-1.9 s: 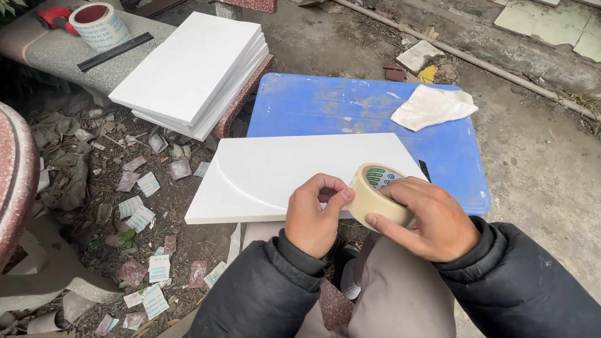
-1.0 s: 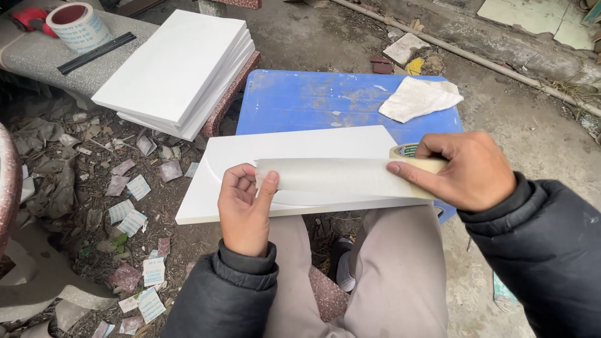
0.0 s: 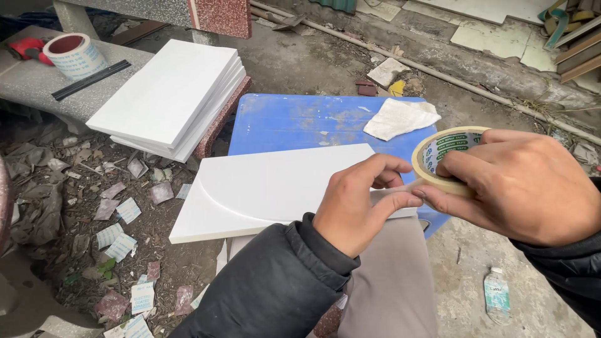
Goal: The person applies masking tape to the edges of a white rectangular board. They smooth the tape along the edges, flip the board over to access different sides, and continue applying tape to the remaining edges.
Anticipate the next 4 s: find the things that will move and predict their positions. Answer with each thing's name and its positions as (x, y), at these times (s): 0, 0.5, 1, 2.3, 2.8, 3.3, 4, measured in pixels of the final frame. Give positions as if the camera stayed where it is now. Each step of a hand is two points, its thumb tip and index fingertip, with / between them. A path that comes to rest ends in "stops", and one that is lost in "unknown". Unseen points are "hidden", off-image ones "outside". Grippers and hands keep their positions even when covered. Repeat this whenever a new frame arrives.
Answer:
roll of beige masking tape: (451, 161) (430, 195) (428, 191) (427, 170) stops
strip of masking tape: (390, 196) (391, 217) (381, 221) (393, 192) (408, 269) (380, 244) (374, 232)
left hand: (419, 197)/(410, 171) (408, 196)/(406, 199) (393, 203)/(366, 147) (384, 212)/(408, 165) (409, 312)/(406, 247) (320, 257)/(322, 269) (318, 234)/(314, 236)
right hand: (420, 198)/(472, 187) (417, 200)/(430, 196) (414, 195)/(439, 198) (446, 220)/(401, 125) (423, 275)/(411, 257) (436, 242)/(434, 237) (420, 225)/(422, 227)

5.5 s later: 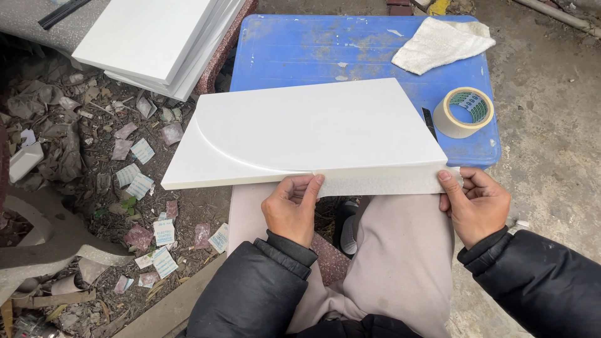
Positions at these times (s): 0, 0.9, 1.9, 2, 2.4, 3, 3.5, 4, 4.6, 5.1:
left hand: (319, 178)/(315, 181) (319, 177)/(314, 181) (318, 175)/(315, 181) (318, 174)/(315, 180) (318, 174)/(315, 181) (323, 169)/(319, 167) (322, 168)/(322, 168) (321, 168)/(321, 168) (313, 169)/(313, 167) (317, 172)/(313, 168)

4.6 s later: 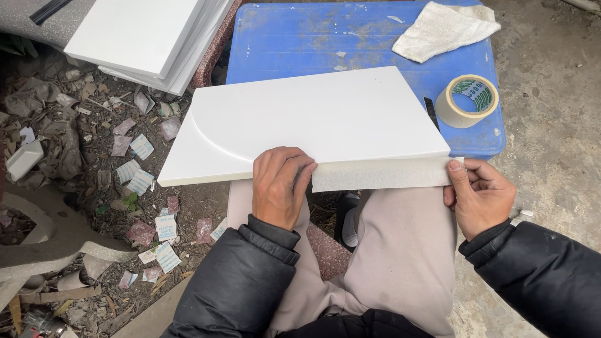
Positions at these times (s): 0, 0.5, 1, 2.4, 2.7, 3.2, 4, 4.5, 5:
left hand: (312, 163)/(312, 161) (316, 166)/(313, 162) (312, 158)/(313, 160) (318, 172)/(302, 191) (332, 162)/(327, 154) (330, 162)/(328, 161) stops

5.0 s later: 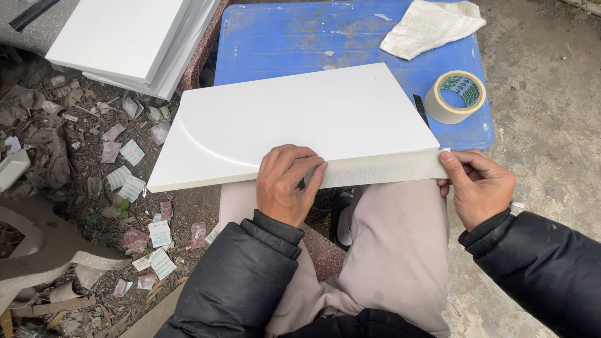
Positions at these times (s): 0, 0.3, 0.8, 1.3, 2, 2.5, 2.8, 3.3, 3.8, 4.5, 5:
strip of masking tape: (377, 169) (377, 170) (378, 170) (379, 170) (380, 169) (380, 168) (381, 168) (381, 168) (382, 168) (388, 167) (392, 167)
left hand: (322, 161)/(321, 161) (326, 162)/(324, 162) (328, 161)/(328, 163) (334, 160)/(333, 162) (339, 157)/(340, 160) (346, 156)/(348, 159) (351, 154)/(352, 159) (359, 154)/(362, 158) (367, 153)/(368, 155) (378, 149)/(378, 155) (382, 150)/(383, 153)

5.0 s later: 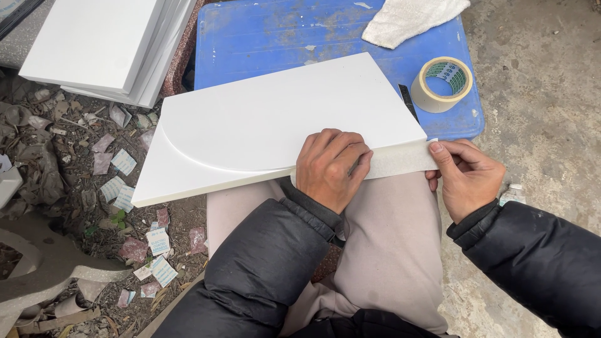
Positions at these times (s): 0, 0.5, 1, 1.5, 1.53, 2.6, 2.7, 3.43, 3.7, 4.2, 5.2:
strip of masking tape: (377, 163) (375, 163) (376, 163) (386, 161) (386, 161) (392, 159) (393, 159) (403, 158) (408, 156) (322, 175) (328, 174)
left hand: (365, 147)/(365, 150) (369, 149)/(360, 154) (368, 148)/(364, 152) (375, 145)/(375, 150) (376, 145)/(374, 150) (377, 144)/(379, 150) (379, 144)/(380, 150) (390, 142)/(390, 148) (394, 141)/(393, 148) (403, 146)/(405, 147) (420, 141)/(419, 143)

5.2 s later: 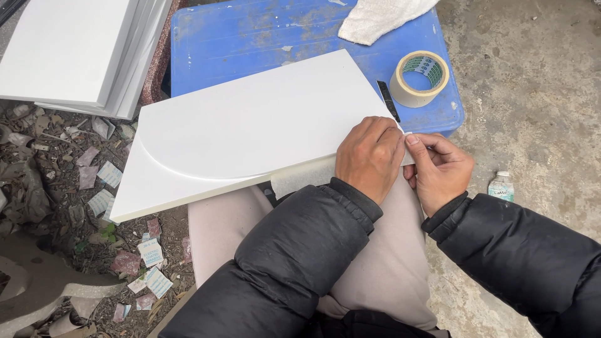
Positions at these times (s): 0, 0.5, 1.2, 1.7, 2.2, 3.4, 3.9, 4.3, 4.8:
strip of masking tape: (310, 176) (310, 176) (350, 165) (345, 167) (325, 171) (334, 168) (332, 169) (334, 169) (285, 183)
left hand: (398, 138)/(397, 139) (399, 132)/(397, 135) (315, 150)/(313, 148) (322, 161)/(318, 155) (308, 170)/(311, 162) (324, 176)/(323, 154) (281, 183)/(279, 172) (248, 184)/(246, 179) (250, 164)/(258, 144)
right hand: (410, 138)/(406, 140) (411, 138)/(406, 139) (417, 136)/(414, 135) (397, 137)/(402, 122) (326, 159)/(322, 155) (347, 172)/(337, 149) (382, 155)/(374, 145) (403, 144)/(397, 139) (293, 178)/(281, 146)

